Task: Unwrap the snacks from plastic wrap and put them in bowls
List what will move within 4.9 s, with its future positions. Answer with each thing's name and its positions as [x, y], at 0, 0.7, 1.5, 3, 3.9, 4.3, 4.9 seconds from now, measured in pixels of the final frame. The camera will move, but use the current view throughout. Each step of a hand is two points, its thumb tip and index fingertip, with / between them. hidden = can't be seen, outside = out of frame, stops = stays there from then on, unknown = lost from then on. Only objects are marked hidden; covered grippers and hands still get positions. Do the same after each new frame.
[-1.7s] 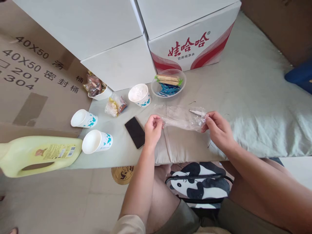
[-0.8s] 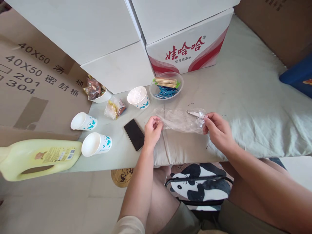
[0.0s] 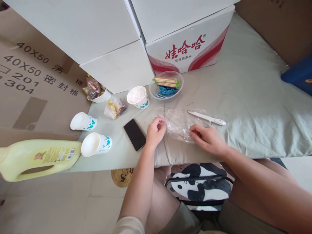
left hand: [165, 125]/[165, 124] [166, 125]/[166, 126] [159, 117]/[158, 120] [153, 124]/[151, 122] [154, 117]/[152, 118] [156, 120]/[153, 118] [161, 123]/[159, 119]
right hand: [191, 134]/[191, 136] [188, 137]/[188, 139] [203, 114]/[205, 120] [213, 118]/[212, 105] [200, 127]/[194, 123] stops

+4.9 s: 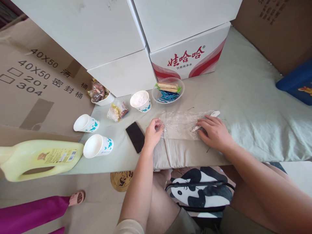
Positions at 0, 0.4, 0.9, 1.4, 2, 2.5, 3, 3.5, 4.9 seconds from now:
clear plastic wrap sheet: [180, 125] [181, 127] [179, 138] [181, 136] [188, 144] [190, 142] [185, 135] [181, 142] [189, 127]
left hand: [163, 126]/[161, 122] [164, 129]/[163, 123] [167, 143]/[162, 137] [166, 125]/[169, 119] [180, 137]/[185, 130] [172, 132]/[171, 135] [181, 137]/[177, 127] [179, 131]/[175, 125] [193, 135]/[186, 124]
right hand: [200, 129]/[195, 126] [200, 129]/[196, 127] [192, 141]/[189, 124] [188, 144]/[194, 147] [188, 137]/[187, 133] [197, 136]/[194, 143] [189, 134]/[188, 128] [189, 134]/[189, 131] [194, 134]/[195, 134]

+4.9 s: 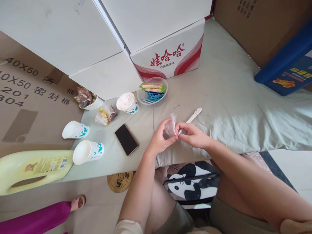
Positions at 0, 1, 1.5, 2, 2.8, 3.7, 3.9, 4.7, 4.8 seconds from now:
clear plastic wrap sheet: [103, 116] [102, 115] [101, 115] [95, 118] [168, 120] [153, 121] [148, 121] [164, 129] [162, 128]
yellow snack packet: [103, 114] [102, 115] [101, 116] [92, 119] [166, 119] [151, 120] [146, 121] [168, 130] [166, 129]
slim white knife: [194, 116] [194, 116] [194, 116] [194, 116] [194, 116] [167, 128] [176, 124] [188, 120] [188, 120]
right hand: [175, 135]/[177, 134] [170, 131]/[168, 132] [170, 135]/[170, 136] [170, 136]/[169, 136] [182, 128]/[174, 125] [172, 135]/[168, 135] [180, 128]/[177, 126] [175, 135]/[170, 127] [177, 133]/[171, 127]

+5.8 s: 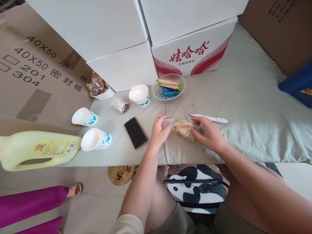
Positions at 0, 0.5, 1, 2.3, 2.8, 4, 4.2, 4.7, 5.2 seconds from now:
clear plastic wrap sheet: [181, 127] [180, 127] [180, 126] [178, 131] [184, 139] [184, 142] [184, 141] [186, 137] [186, 137]
yellow snack packet: [184, 129] [186, 127] [186, 127] [189, 126] [184, 128] [178, 134] [178, 132] [186, 131] [183, 128]
left hand: [168, 126]/[170, 119] [164, 119]/[165, 121] [159, 120]/[160, 121] [145, 116]/[147, 123] [176, 132]/[175, 132] [175, 128]/[174, 131] [173, 126]/[172, 129] [161, 120]/[161, 123] [174, 122]/[169, 110]
right hand: [193, 128]/[191, 122] [190, 130]/[188, 122] [206, 120]/[198, 117] [202, 125]/[199, 129] [201, 129]/[193, 130] [198, 129]/[198, 130] [199, 126]/[200, 128] [206, 123]/[207, 124] [201, 128]/[193, 121]

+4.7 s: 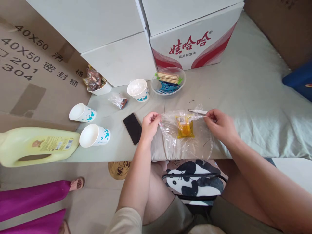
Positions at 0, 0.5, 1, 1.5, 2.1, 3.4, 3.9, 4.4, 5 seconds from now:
clear plastic wrap sheet: [185, 133] [185, 132] [188, 127] [189, 127] [188, 128] [166, 122] [166, 121] [165, 122] [163, 123]
yellow snack packet: [185, 127] [182, 124] [182, 124] [182, 124] [188, 127] [170, 81] [146, 72] [156, 86] [155, 78]
left hand: [160, 116]/[160, 119] [174, 118]/[168, 106] [165, 113]/[166, 110] [170, 118]/[165, 110] [175, 124]/[177, 123] [146, 118]/[144, 121] [148, 116]/[146, 119] [146, 116]/[144, 119] [143, 115]/[140, 122]
right hand: [206, 118]/[206, 120] [201, 124]/[193, 116] [207, 116]/[201, 109] [194, 126]/[190, 122] [181, 134]/[185, 117] [177, 93]/[173, 73] [142, 69]/[147, 65] [137, 71]/[153, 75] [176, 107]/[173, 105]

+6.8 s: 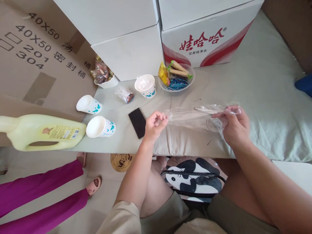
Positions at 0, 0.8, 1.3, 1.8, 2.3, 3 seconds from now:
clear plastic wrap sheet: [197, 119] [194, 119] [197, 121] [187, 120] [198, 120] [187, 124]
left hand: [168, 119]/[160, 122] [171, 113]/[168, 114] [180, 122]/[176, 116] [171, 112]/[166, 111] [169, 120]/[163, 120] [166, 109]/[163, 117]

